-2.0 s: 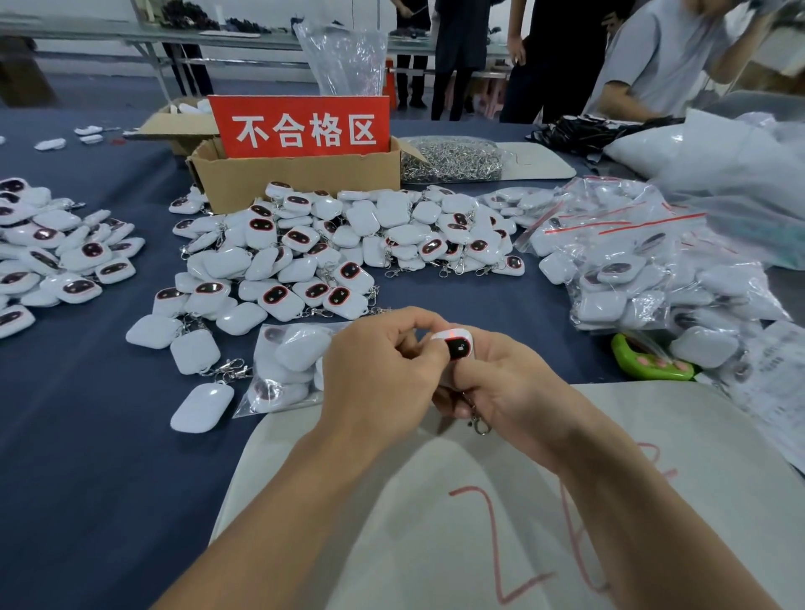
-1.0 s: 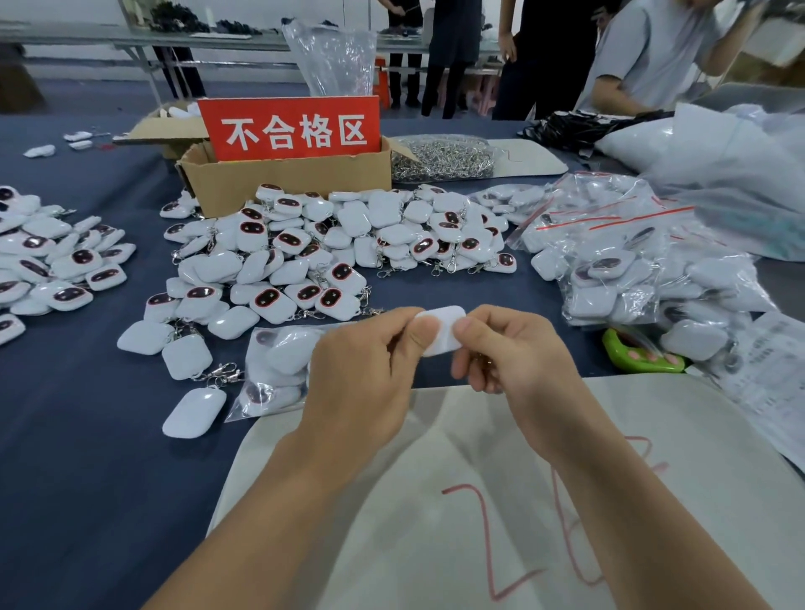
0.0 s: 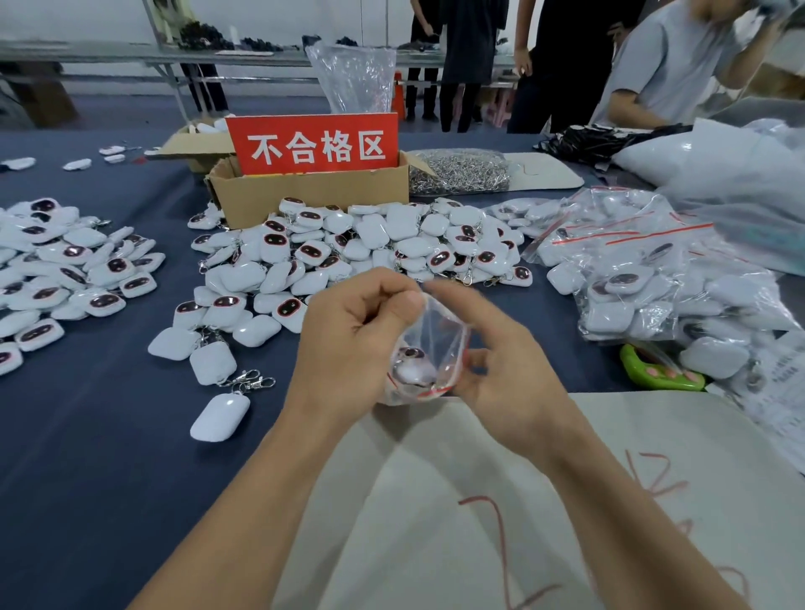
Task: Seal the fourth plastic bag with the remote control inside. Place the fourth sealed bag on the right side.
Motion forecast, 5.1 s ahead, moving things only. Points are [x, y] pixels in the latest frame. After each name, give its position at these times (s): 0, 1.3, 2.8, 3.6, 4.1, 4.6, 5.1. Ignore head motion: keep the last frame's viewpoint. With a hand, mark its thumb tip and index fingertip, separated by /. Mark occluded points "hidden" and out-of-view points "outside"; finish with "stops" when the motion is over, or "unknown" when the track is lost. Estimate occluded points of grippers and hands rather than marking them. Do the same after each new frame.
clear zip bag filled with remotes: [423, 352] [458, 342] [456, 353] [457, 345] [481, 338] [692, 270] [704, 275]
left hand: [413, 296]/[427, 300] [414, 311]/[418, 308] [455, 328]/[449, 319] [422, 302]/[430, 309] [455, 301]/[448, 279] [651, 232]/[637, 268] [619, 296]/[613, 253]
right hand: [430, 361]/[417, 296] [515, 298]/[515, 315] [479, 316]/[471, 324] [517, 297]/[494, 306] [445, 371]/[447, 332] [704, 275]/[734, 238] [683, 367]/[638, 347]

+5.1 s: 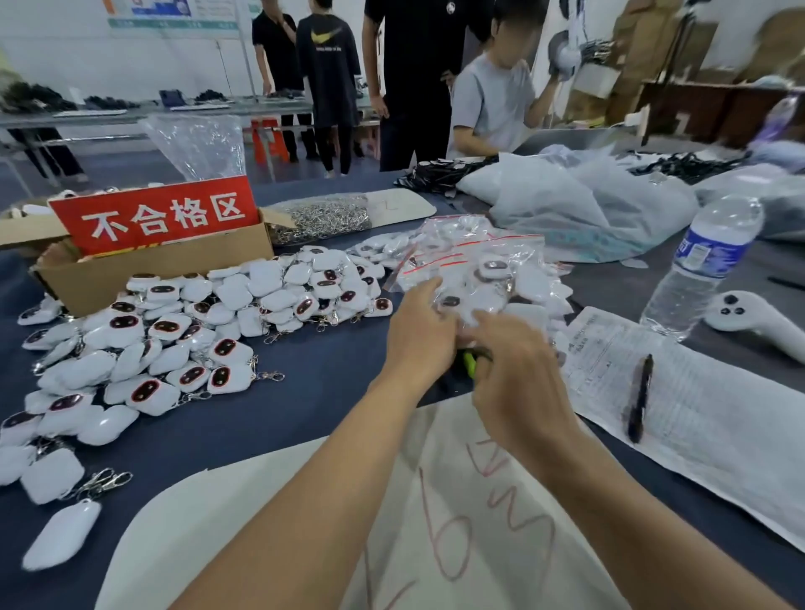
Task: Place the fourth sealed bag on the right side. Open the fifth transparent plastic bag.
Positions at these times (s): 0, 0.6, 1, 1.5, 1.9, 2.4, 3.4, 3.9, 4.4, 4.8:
clear zip bag filled with remotes: [493, 287] [477, 289] [483, 290] [484, 281] [473, 294] stops
clear zip bag with red seal: hidden hidden hidden [342, 247] [293, 375] [278, 385] [221, 407] [215, 403] [245, 375] [216, 395]
left hand: [449, 312]/[441, 277] [412, 303]/[415, 271] [435, 294]/[434, 293] [297, 221]/[292, 226] [295, 323]/[310, 326] [287, 423]/[276, 416] [302, 462]/[310, 369] [283, 449]/[299, 356] [282, 460]/[315, 365] [283, 445]/[305, 361]
right hand: [489, 363]/[461, 353] [452, 347]/[432, 304] [456, 350]/[450, 298] [475, 325]/[472, 283] [354, 325]/[340, 356] [279, 405]/[286, 417] [313, 404]/[326, 419] [299, 405]/[277, 400] [299, 425]/[292, 423] [302, 401]/[273, 396]

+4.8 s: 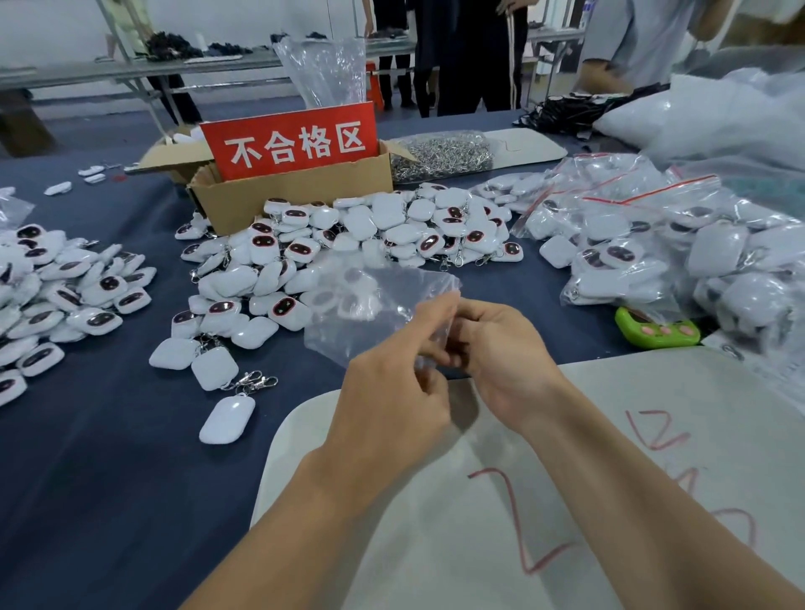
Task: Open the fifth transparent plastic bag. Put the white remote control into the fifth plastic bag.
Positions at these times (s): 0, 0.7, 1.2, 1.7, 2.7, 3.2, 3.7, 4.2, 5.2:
clear zip bag with red seal: [375, 311] [370, 345] [315, 347] [308, 347] [312, 347] [329, 353] stops
white keychain remote control: hidden hidden hidden hidden [455, 297] [480, 309] [466, 316] [471, 318] [470, 310]
left hand: [423, 375]/[459, 289] [444, 393]/[443, 272] [387, 350]/[347, 285] [388, 353]/[360, 323] [406, 341]/[356, 264] [478, 322]/[497, 309] [449, 336]/[468, 296] [461, 338]/[478, 308] [459, 311]/[466, 300]
right hand: [436, 335]/[412, 324] [418, 361]/[420, 364] [398, 328]/[422, 264] [358, 310]/[351, 250] [439, 304]/[429, 291] [474, 318]/[474, 314] [473, 318]/[465, 322] [481, 321]/[478, 333] [466, 325]/[462, 310]

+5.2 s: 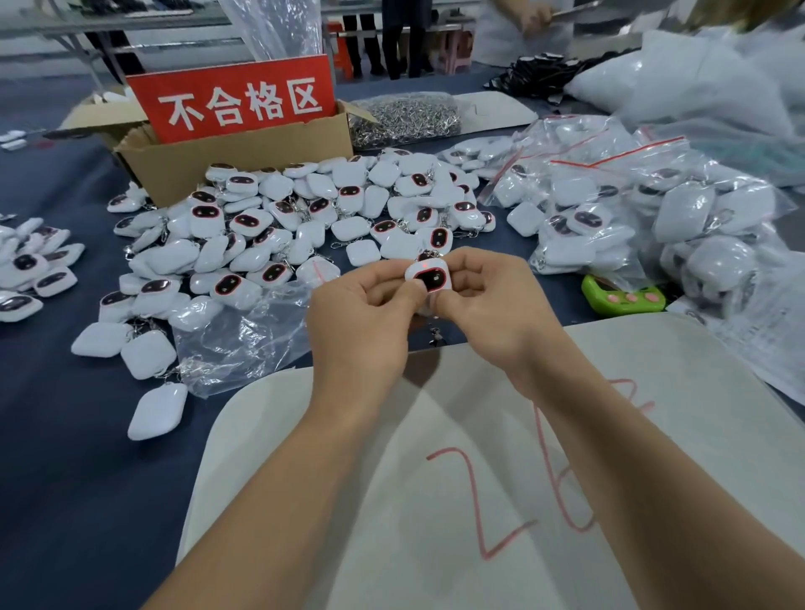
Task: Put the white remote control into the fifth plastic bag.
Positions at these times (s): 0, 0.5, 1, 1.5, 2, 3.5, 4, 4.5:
clear zip bag with red seal: [249, 336] [249, 336] [249, 336] [249, 336] [249, 336] [311, 255] [187, 248] [313, 324]
white keychain remote control: [429, 282] [437, 277] [432, 283] [427, 289] [434, 253] [322, 271] [311, 296] [300, 320]
white keychain remote control: hidden hidden hidden hidden [390, 308] [390, 308] [395, 321] [463, 257]
left hand: [418, 283]/[424, 270] [422, 292]/[430, 265] [407, 265]/[413, 251] [412, 274]/[422, 282] [369, 260]/[386, 258] [348, 256]/[273, 183] [180, 193]/[91, 149] [419, 326]/[389, 264]
right hand: [425, 298]/[420, 282] [451, 280]/[442, 269] [425, 292]/[419, 274] [428, 268]/[450, 317] [446, 256]/[445, 276] [444, 277]/[420, 260] [399, 331]/[381, 295] [447, 281]/[444, 274]

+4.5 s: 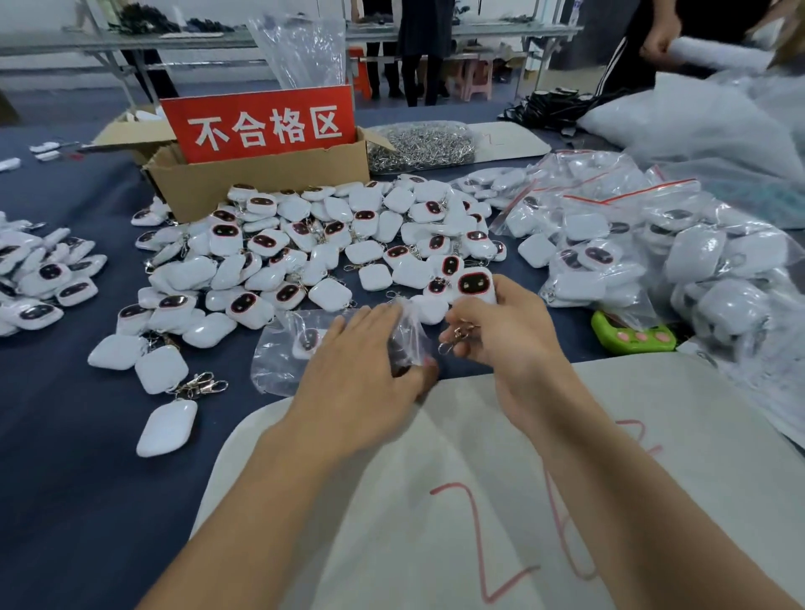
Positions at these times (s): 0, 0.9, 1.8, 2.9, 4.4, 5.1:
clear zip bag with red seal: [324, 348] [306, 353] [306, 353] [306, 353] [328, 341] [289, 245]
white keychain remote control: [474, 289] [447, 306] [441, 309] [429, 312] [435, 322] [353, 342]
left hand: [428, 354]/[401, 290] [412, 311]/[430, 293] [430, 301]/[449, 272] [425, 314]/[429, 290] [405, 321]/[396, 343] [245, 229]/[251, 233]
right hand: [457, 311]/[455, 304] [442, 297]/[423, 308] [430, 327]/[411, 313] [455, 290]/[432, 323] [455, 316]/[456, 331] [424, 338]/[406, 283]

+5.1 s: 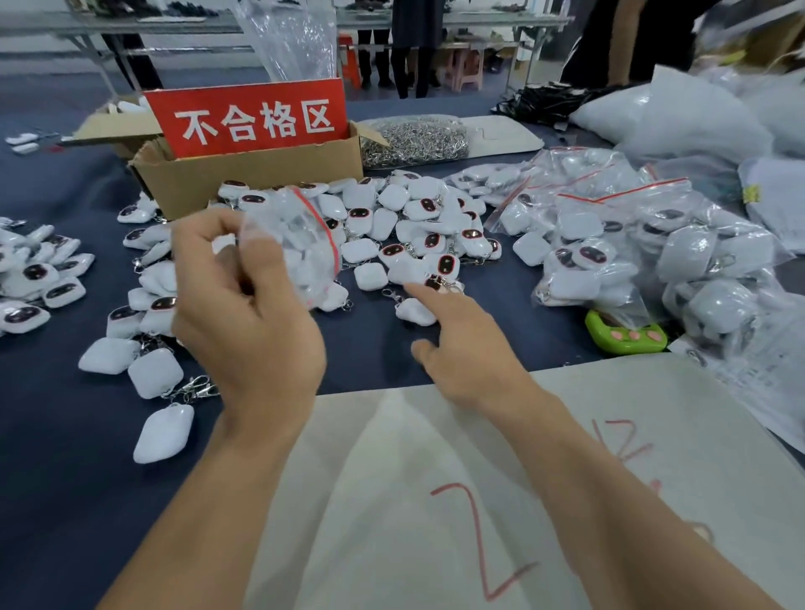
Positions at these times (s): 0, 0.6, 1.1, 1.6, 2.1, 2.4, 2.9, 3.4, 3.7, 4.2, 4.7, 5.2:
clear zip bag with red seal: [287, 249] [308, 343] [298, 344] [298, 344] [298, 344] [298, 344] [298, 344] [298, 344] [298, 344] [298, 344] [298, 344] [327, 335]
white keychain remote control: [353, 346] [279, 365] [279, 365] [279, 365] [279, 365] [279, 365] [279, 365] [279, 365] [279, 365] [279, 365] [279, 365] [272, 367]
white keychain remote control: [416, 311] [457, 313] [435, 322] [430, 326] [433, 332] [438, 335] [431, 330] [431, 304] [430, 305] [421, 316] [426, 320] [449, 297]
left hand: [242, 235]/[249, 239] [421, 337]/[420, 310] [424, 310]/[443, 293] [410, 307]/[437, 289] [412, 312]/[434, 302] [422, 313]/[438, 290] [409, 313]/[432, 299] [411, 314]/[410, 296] [413, 325]/[413, 266] [413, 296]/[420, 320] [407, 295]/[431, 293] [402, 336]/[373, 371]
right hand: [421, 338]/[402, 283] [447, 332]/[455, 318] [435, 335]/[429, 336] [435, 329]/[422, 333] [426, 338]/[414, 329] [431, 347]/[421, 339] [421, 345]/[410, 328] [440, 306]/[432, 288] [430, 305]/[428, 290] [435, 310]/[436, 328] [437, 310]/[447, 341] [466, 301]/[464, 318]

